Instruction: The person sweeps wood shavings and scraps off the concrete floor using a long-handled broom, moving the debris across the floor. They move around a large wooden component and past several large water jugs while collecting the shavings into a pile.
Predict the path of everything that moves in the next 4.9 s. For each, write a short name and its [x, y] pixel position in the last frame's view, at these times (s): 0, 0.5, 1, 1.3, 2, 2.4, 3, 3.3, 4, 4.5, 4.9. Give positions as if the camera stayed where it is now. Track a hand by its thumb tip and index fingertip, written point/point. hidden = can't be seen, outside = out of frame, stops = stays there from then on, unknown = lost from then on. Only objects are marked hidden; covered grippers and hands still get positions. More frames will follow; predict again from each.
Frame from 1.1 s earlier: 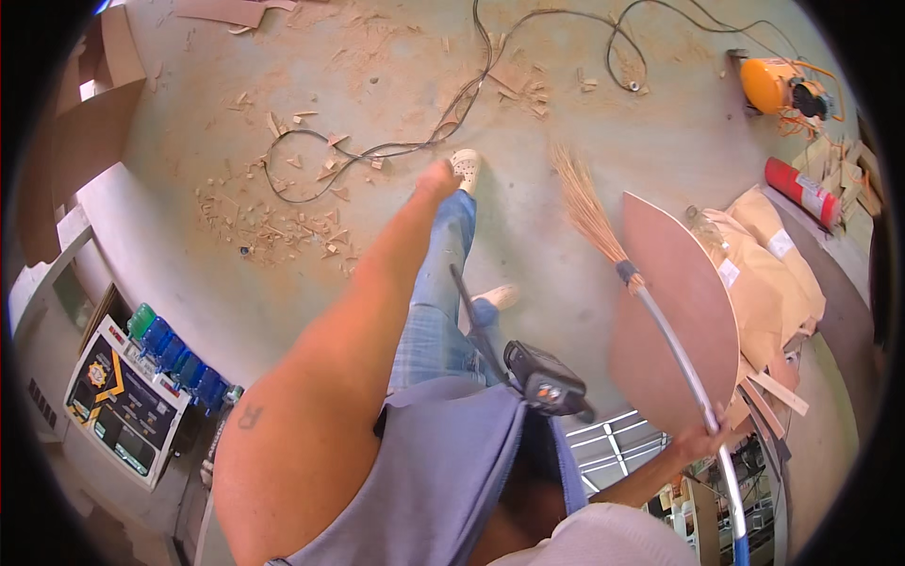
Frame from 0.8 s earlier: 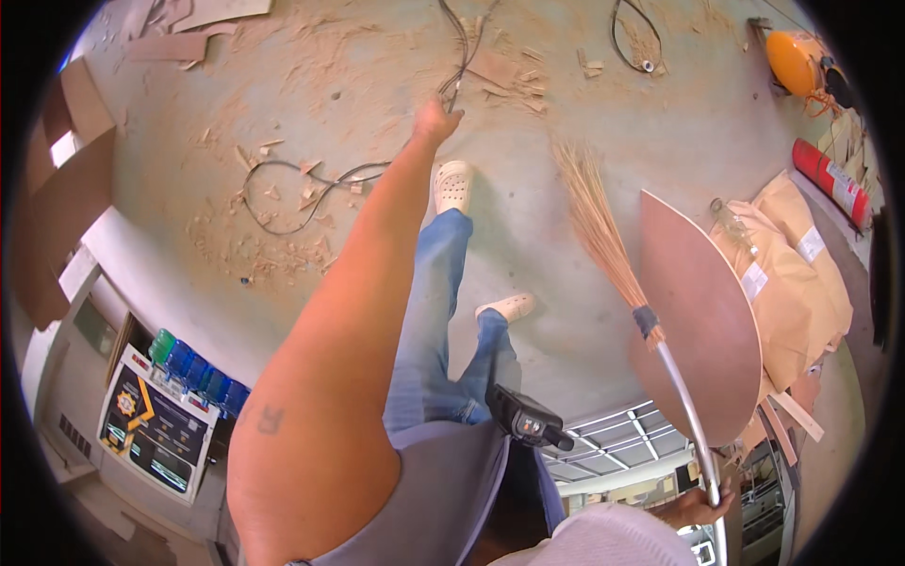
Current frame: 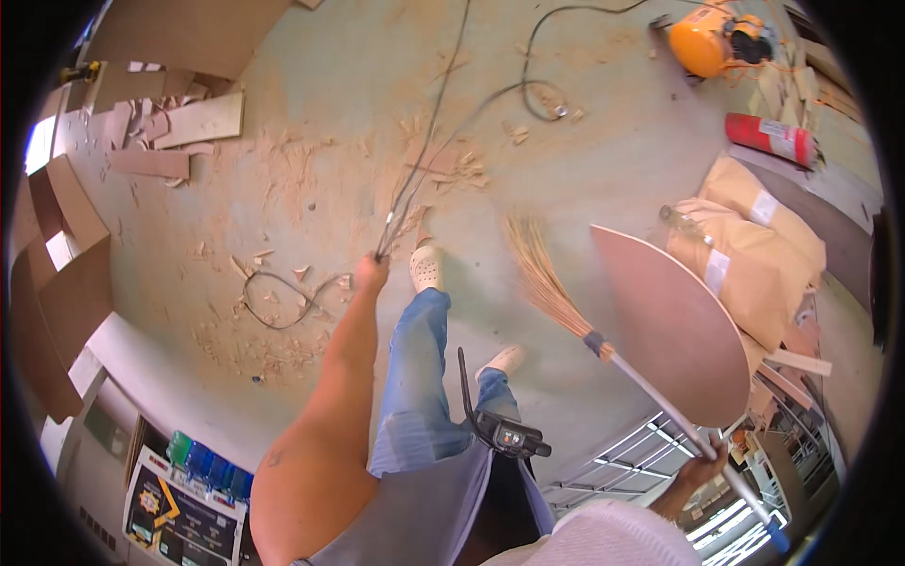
long-handled straw broom with blue grip: [645, 386] [744, 407] [839, 342] [849, 321] [859, 214] hidden [856, 294] [838, 340] [856, 341] [823, 335] [834, 299]
black power cable: [390, 233] [332, 81] outside outside outside outside stops
left hand: [391, 255]/[380, 255] [296, 155]/[279, 165] unknown
right hand: [724, 449]/[716, 441] [791, 453]/[779, 458] [858, 358]/[846, 360] [867, 312]/[855, 319] [873, 228]/[866, 234] unknown

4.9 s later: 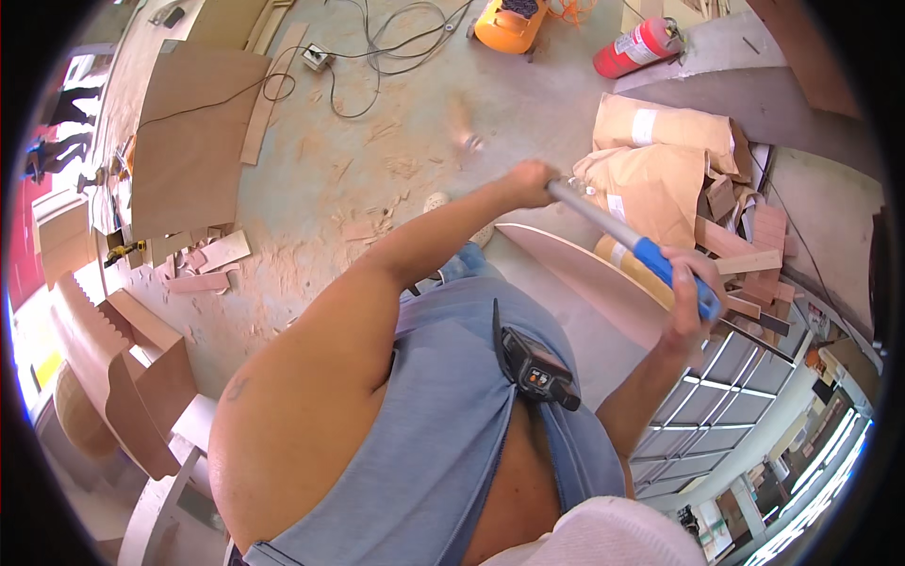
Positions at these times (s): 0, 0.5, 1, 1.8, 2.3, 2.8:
long-handled straw broom with blue grip: [570, 198] [527, 49] [539, 76] [431, 84] [365, 93] [346, 154]
left hand: [564, 201]/[554, 194] [539, 62]/[531, 53] [561, 103]/[551, 88] [476, 80]/[449, 82] [423, 75]/[400, 87] [376, 132]/[364, 139]
right hand: [693, 283]/[691, 272] [631, 130]/[629, 115] [746, 197]/[741, 184] [656, 253]/[663, 252] [661, 296]/[685, 273] [411, 187]/[393, 167]

